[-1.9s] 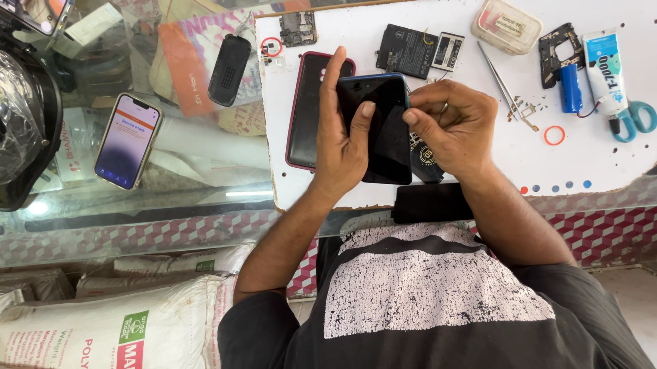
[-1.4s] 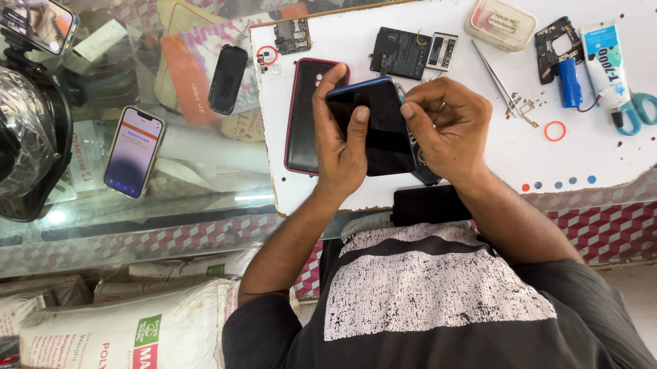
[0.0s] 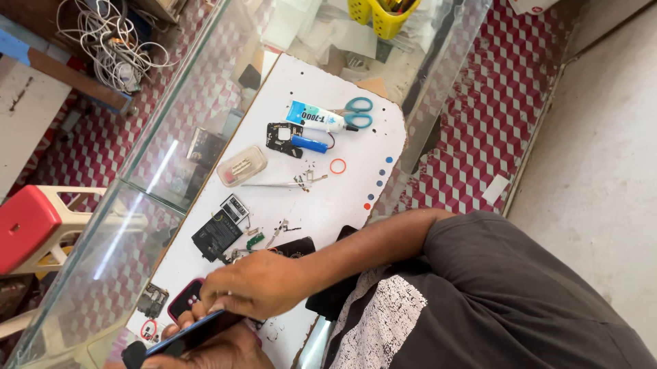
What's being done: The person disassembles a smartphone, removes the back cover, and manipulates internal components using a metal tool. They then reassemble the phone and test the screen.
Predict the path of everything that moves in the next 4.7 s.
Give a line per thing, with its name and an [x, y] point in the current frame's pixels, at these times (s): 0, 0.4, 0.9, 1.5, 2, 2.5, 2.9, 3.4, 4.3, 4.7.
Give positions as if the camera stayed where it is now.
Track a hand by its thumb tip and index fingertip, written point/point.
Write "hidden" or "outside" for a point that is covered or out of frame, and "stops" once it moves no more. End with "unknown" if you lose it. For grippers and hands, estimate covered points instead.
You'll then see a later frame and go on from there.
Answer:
blue-edged smartphone: [190, 336] [186, 332] [202, 317] [194, 330] [202, 326] stops
left hand: [148, 364]/[182, 336] [157, 348]/[170, 318] [185, 345]/[182, 333] [189, 347]/[185, 338] [199, 339]/[190, 333] [202, 333]/[193, 328] [205, 332]/[195, 328] [196, 335]/[192, 325] [196, 326]/[188, 321] [199, 327]/[193, 323]
right hand: [222, 309]/[210, 298] [220, 308]/[197, 303] [225, 291]/[220, 302] [196, 286]/[206, 276] [204, 318]/[202, 314] [205, 318]/[202, 315] [202, 318]/[197, 326] [204, 316]/[192, 325] [201, 307]/[190, 320] [202, 309]/[194, 318]

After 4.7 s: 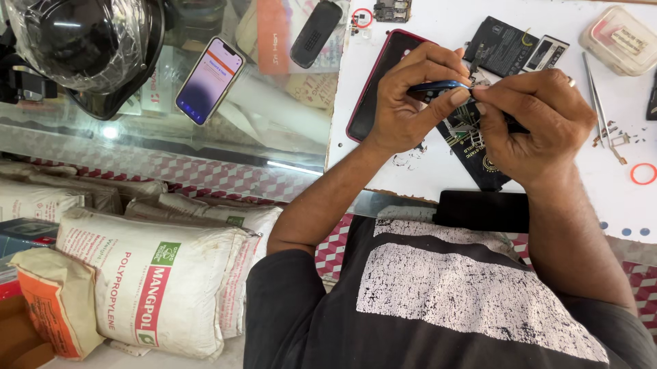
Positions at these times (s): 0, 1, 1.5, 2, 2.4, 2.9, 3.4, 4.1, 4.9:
left hand: [464, 99]/[465, 88] [460, 92]/[457, 82] [465, 96]/[462, 85] [464, 99]/[464, 86] [465, 99]/[459, 87] [465, 97]/[458, 85] [459, 87]/[454, 81] stops
right hand: [484, 93]/[483, 90] [478, 101]/[493, 93] [485, 98]/[497, 96] [488, 93]/[494, 103] [477, 91]/[488, 102] [480, 89]/[486, 93] [484, 91]/[491, 88] [480, 95]/[483, 96] [481, 95]/[488, 93]

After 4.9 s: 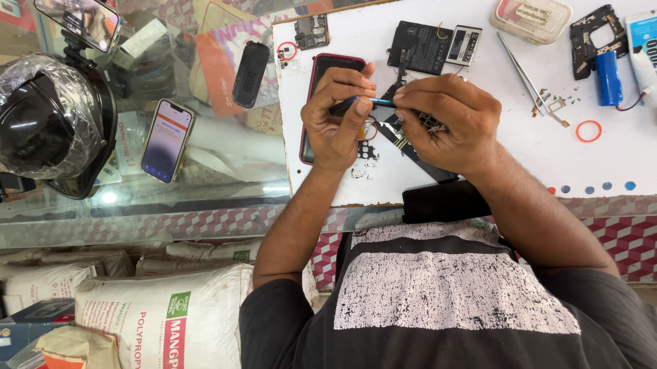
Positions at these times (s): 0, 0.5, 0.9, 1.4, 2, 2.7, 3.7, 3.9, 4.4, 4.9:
blue-edged smartphone: [386, 105] [389, 108] [389, 108] [390, 107] [385, 102] [388, 106] [390, 121] [390, 109] stops
left hand: [369, 100]/[371, 96] [379, 108]/[378, 100] [382, 109]/[380, 100] [379, 106]/[379, 99] [369, 96]/[370, 95] [376, 104]/[375, 99] [372, 107]/[369, 106] [373, 107]/[372, 103] [371, 101]/[370, 96] [386, 101]/[371, 100]
right hand: [398, 102]/[401, 99] [401, 105]/[405, 101] [402, 104]/[406, 101] [396, 100]/[406, 100] [388, 107]/[395, 97] [397, 106]/[402, 100] [403, 117]/[411, 110] [396, 110]/[401, 105] [392, 109]/[400, 101] [395, 110]/[398, 108]

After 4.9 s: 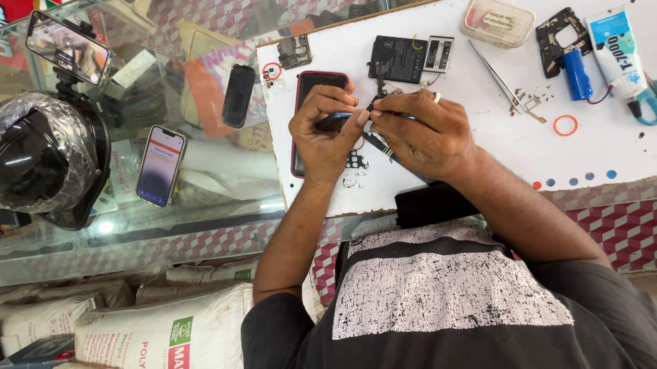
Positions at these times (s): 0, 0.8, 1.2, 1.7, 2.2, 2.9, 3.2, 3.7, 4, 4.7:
right hand: [376, 121]/[378, 118] [376, 118]/[377, 113] [378, 115]/[382, 110] [381, 113]/[388, 111] [374, 112]/[384, 110] [379, 117]/[387, 108] [377, 117]/[384, 113] [383, 113]/[390, 112] [381, 110]/[389, 110] [388, 113]/[388, 108]

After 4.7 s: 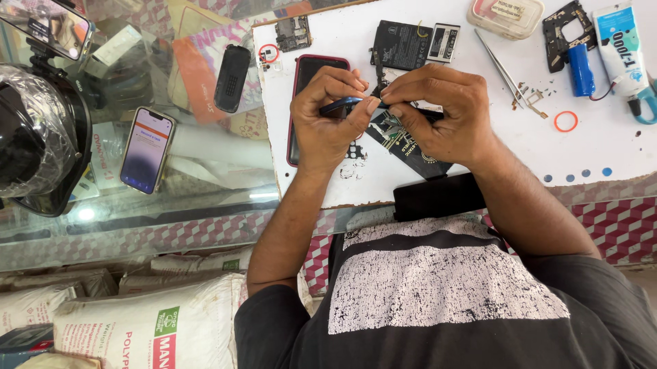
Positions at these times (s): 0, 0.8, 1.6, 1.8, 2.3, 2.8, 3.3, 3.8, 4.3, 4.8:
right hand: [393, 102]/[393, 96] [387, 99]/[381, 89] [388, 94]/[388, 89] [388, 92]/[389, 90] [392, 94]/[398, 91] [392, 96]/[391, 98] [392, 95]/[383, 95] [396, 99]/[384, 99] [388, 100]/[379, 100] [403, 103]/[394, 99]

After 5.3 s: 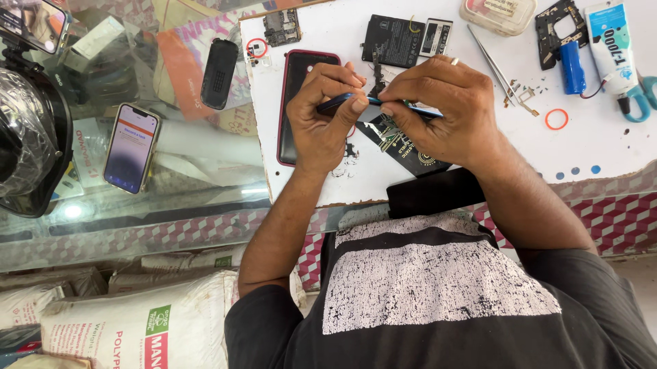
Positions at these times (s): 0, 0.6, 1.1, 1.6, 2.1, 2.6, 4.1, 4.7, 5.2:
blue-edged smartphone: [378, 103] [388, 127] [404, 135] [406, 135] [332, 112] [332, 127] [343, 132] [361, 142] [362, 141]
metal tweezers: [492, 65] [492, 65] [492, 65] [492, 65] [492, 65] [492, 65] [488, 61] [531, 73] [482, 104]
open rectangular metal frame: hidden [396, 98] [396, 98] [396, 98] [396, 98] [398, 87] [431, 89] stops
left hand: [369, 100]/[360, 98] [364, 122]/[360, 116] [366, 147]/[360, 134] [377, 145]/[367, 135] [267, 120]/[269, 112] [276, 130]/[265, 124] [315, 141]/[310, 129] [340, 154]/[334, 141] [345, 153]/[338, 142]
right hand: [381, 105]/[389, 96] [456, 68]/[460, 72] [472, 77]/[473, 78] [471, 81]/[470, 76] [443, 107]/[440, 99] [395, 135]/[389, 128] [500, 84]/[501, 73] [519, 84]/[502, 84] [435, 134]/[449, 115]

